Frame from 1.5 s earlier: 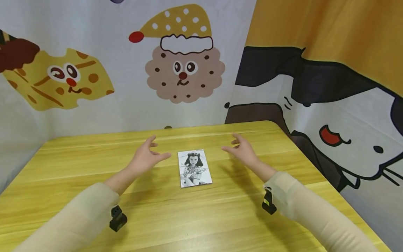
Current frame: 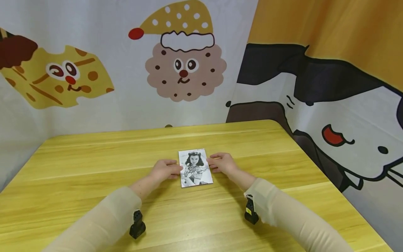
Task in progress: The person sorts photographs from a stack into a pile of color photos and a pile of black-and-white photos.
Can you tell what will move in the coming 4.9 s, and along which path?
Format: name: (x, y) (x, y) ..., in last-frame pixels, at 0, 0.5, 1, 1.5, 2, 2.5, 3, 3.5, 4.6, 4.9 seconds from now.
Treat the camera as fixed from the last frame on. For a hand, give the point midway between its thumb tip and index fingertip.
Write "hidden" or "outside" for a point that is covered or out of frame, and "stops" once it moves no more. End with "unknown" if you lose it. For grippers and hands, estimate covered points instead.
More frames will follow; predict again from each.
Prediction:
light black-and-white portrait photo of a woman: (195, 167) (195, 167) (197, 162) (198, 161) (195, 160) (187, 160) (170, 161) (158, 167) (157, 173) (157, 173)
left hand: (180, 165) (180, 165) (181, 160) (183, 159) (181, 158) (172, 158) (156, 160) (145, 166) (160, 157) (170, 158)
right hand: (209, 159) (210, 156) (210, 157) (211, 157) (208, 155) (200, 154) (185, 156) (175, 161) (192, 154) (203, 153)

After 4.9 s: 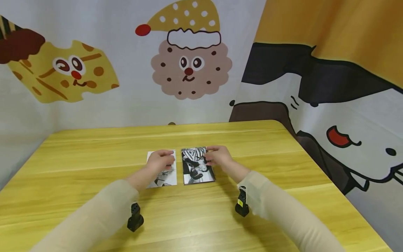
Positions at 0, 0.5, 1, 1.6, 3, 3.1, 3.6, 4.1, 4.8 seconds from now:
black-and-white photo with a striped pattern: (198, 165) (198, 165) (202, 164) (201, 163) (196, 160) (194, 159) (185, 159) (178, 161) (169, 163)
left hand: (174, 156) (181, 162) (183, 163) (183, 160) (179, 155) (177, 156) (169, 156) (162, 158) (153, 161)
right hand: (206, 152) (213, 156) (213, 156) (213, 155) (206, 153) (205, 153) (197, 153) (191, 154) (182, 155)

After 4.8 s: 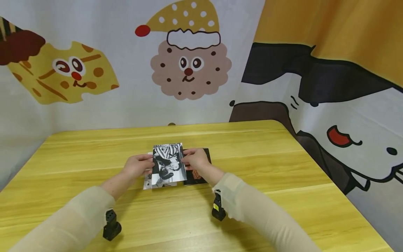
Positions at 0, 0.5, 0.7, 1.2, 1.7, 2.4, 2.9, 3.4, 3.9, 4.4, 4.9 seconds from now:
dark color portrait photo of a red-haired woman: (198, 168) (198, 168) (198, 168) (198, 168) (198, 168) (198, 168) (199, 163) (199, 162) (199, 160) (203, 158) (212, 156)
left hand: (153, 161) (149, 163) (147, 162) (150, 158) (171, 158) (182, 162) (182, 162) (182, 160) (186, 157) (190, 154) (198, 153)
right hand: (182, 156) (178, 157) (177, 158) (183, 155) (199, 152) (212, 155) (211, 154) (211, 152) (209, 151) (213, 152) (221, 150)

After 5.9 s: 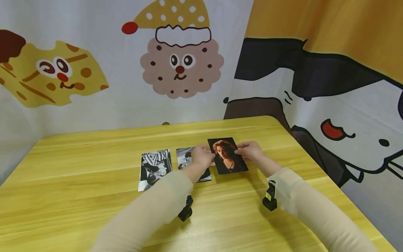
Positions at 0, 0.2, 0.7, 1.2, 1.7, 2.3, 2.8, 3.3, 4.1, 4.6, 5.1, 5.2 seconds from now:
black-and-white photo of two people by window blinds: (192, 165) (192, 165) (192, 165) (192, 165) (192, 165) (192, 165) (187, 163) (188, 161) (191, 157) (188, 157) (177, 156) (174, 156)
left hand: (213, 150) (215, 152) (207, 149) (182, 145) (173, 153) (176, 160) (176, 159) (177, 157) (177, 152) (174, 151) (162, 151) (160, 151)
right hand: (237, 148) (239, 149) (241, 150) (227, 147) (215, 151) (208, 154) (208, 153) (207, 152) (206, 151) (202, 150) (192, 149) (189, 149)

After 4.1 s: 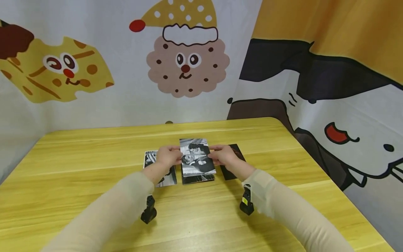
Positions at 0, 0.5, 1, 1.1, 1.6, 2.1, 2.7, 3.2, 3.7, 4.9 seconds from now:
black-and-white photo of two people by window blinds: (197, 157) (194, 157) (182, 155) (179, 155) (169, 157) (162, 161) (155, 165) (160, 170) stops
black-and-white photo of an embracing couple: (198, 178) (198, 178) (198, 178) (198, 178) (198, 178) (198, 178) (198, 178) (198, 178) (198, 178) (198, 163)
left hand: (181, 151) (177, 150) (166, 149) (163, 149) (154, 153) (148, 157) (144, 159) (153, 154) (177, 154) (182, 156)
right hand: (210, 151) (206, 150) (195, 149) (192, 149) (184, 150) (178, 154) (176, 156) (184, 153) (200, 150) (209, 151)

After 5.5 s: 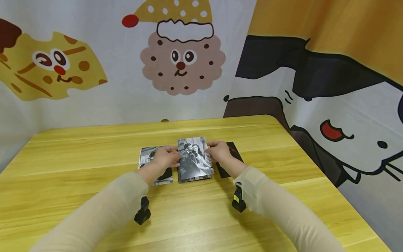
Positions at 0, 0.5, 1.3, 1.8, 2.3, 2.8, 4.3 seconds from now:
black-and-white photo of an embracing couple: (195, 158) (194, 156) (185, 156) (174, 156) (167, 157) (158, 161) (156, 166)
left hand: (179, 152) (177, 150) (168, 149) (158, 151) (150, 153) (141, 157) (172, 156)
right hand: (206, 147) (205, 145) (196, 144) (186, 146) (179, 149) (171, 152) (198, 147)

